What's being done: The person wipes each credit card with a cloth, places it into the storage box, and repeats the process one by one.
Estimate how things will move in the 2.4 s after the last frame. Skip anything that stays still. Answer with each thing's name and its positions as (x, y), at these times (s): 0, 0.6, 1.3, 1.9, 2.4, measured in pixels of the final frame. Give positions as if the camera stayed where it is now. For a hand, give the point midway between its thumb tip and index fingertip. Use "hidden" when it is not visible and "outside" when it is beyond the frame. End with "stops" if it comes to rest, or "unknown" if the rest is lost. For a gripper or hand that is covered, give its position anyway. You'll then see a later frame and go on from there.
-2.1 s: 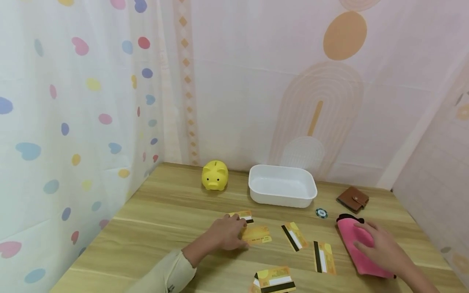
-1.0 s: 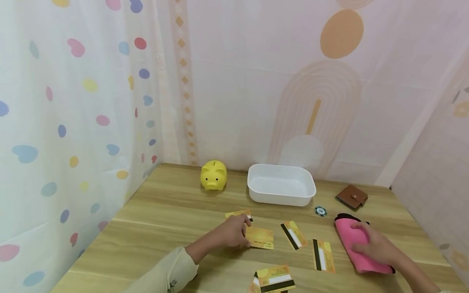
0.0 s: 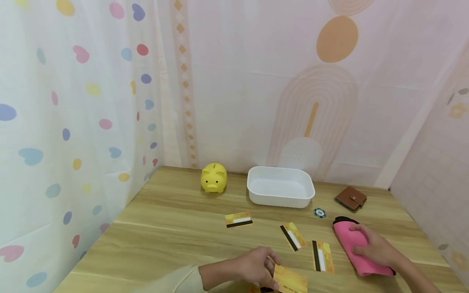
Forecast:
gold credit card: (290, 280) (288, 264) (288, 266) (299, 276) (288, 249)
left hand: (267, 273) (267, 257) (266, 258) (273, 268) (265, 239)

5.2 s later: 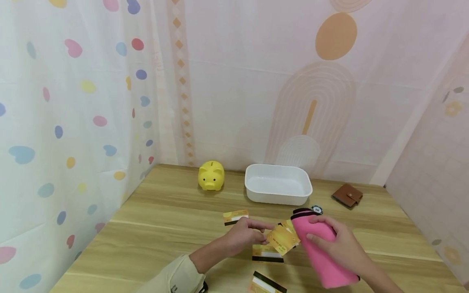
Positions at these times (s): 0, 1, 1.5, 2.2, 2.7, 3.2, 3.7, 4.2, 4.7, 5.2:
pink cloth with black trim: (321, 248) (317, 251) (318, 250) (318, 249) (316, 247) (300, 247) (293, 248) (293, 246) (300, 243) (312, 240)
gold credit card: (283, 239) (272, 251) (281, 246) (277, 229) (278, 229) (271, 228) (267, 229) (269, 229) (274, 226) (281, 226)
left hand: (259, 231) (258, 237) (258, 232) (258, 222) (257, 225) (260, 226) (266, 227) (267, 223) (264, 224) (262, 223)
right hand: (296, 226) (291, 228) (293, 228) (294, 226) (292, 224) (275, 223) (270, 227) (271, 226) (278, 222) (289, 218)

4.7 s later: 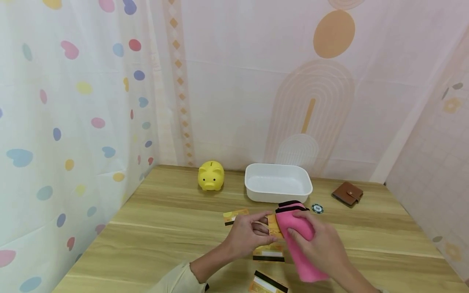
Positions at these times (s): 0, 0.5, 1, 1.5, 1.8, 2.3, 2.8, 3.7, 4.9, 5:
pink cloth with black trim: (300, 242) (313, 238) (318, 241) (318, 242) (318, 244) (318, 244) (319, 244) (305, 243) (294, 240) (296, 239)
gold credit card: (274, 225) (281, 225) (280, 223) (279, 222) (277, 217) (275, 215) (276, 215) (272, 219) stops
left hand: (264, 224) (262, 223) (259, 220) (257, 223) (256, 221) (252, 211) (255, 214) (257, 219) (263, 219) (263, 219)
right hand: (278, 221) (289, 217) (294, 220) (294, 220) (292, 221) (292, 222) (295, 221) (281, 222) (273, 219) (274, 218)

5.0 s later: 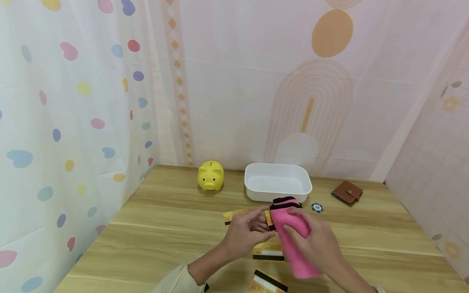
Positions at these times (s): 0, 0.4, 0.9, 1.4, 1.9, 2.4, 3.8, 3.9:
pink cloth with black trim: (295, 238) (300, 234) (304, 230) (308, 232) (311, 233) (311, 234) (311, 239) (310, 241)
gold credit card: (270, 220) (273, 218) (275, 216) (270, 205) (259, 188) stops
left hand: (263, 218) (260, 219) (258, 218) (251, 206) (242, 188) (242, 184) (245, 207) (244, 211)
right hand: (274, 217) (278, 214) (282, 210) (285, 210) (287, 212) (287, 213) (287, 217) (286, 219)

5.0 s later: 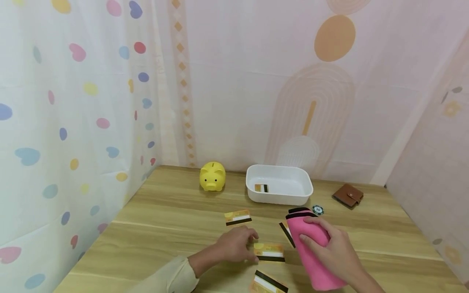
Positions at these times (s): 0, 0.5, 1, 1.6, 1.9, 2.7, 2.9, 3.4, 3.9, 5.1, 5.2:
pink cloth with black trim: (313, 249) (315, 249) (314, 248) (316, 249) (316, 249) (310, 252) (308, 253) (303, 253) (296, 252) (292, 245) (293, 244)
gold credit card: (269, 252) (269, 253) (269, 253) (269, 252) (269, 253) (267, 247) (269, 244) (272, 237) (270, 232) (271, 229) (272, 227)
left hand: (248, 249) (247, 251) (246, 254) (248, 250) (248, 250) (250, 240) (251, 238) (257, 233) (259, 229) (263, 224) (263, 224)
right hand: (289, 227) (291, 226) (290, 225) (291, 226) (291, 226) (286, 229) (285, 230) (279, 230) (274, 231) (273, 225) (274, 224)

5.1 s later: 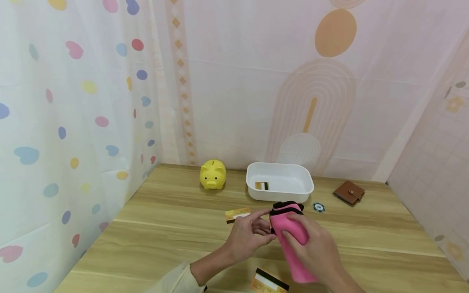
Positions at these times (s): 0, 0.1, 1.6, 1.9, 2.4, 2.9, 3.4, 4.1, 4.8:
pink cloth with black trim: (293, 243) (294, 241) (310, 235) (312, 236) (312, 238) (310, 241) (309, 244) (307, 245) (314, 243)
gold credit card: (272, 227) (273, 225) (278, 221) (277, 218) (277, 217) (276, 218) (273, 216) (274, 223) (272, 216)
left hand: (263, 222) (264, 222) (259, 221) (257, 219) (256, 219) (255, 219) (251, 217) (250, 216) (249, 208)
right hand: (274, 223) (275, 222) (290, 215) (291, 215) (290, 217) (287, 219) (285, 221) (283, 222) (289, 220)

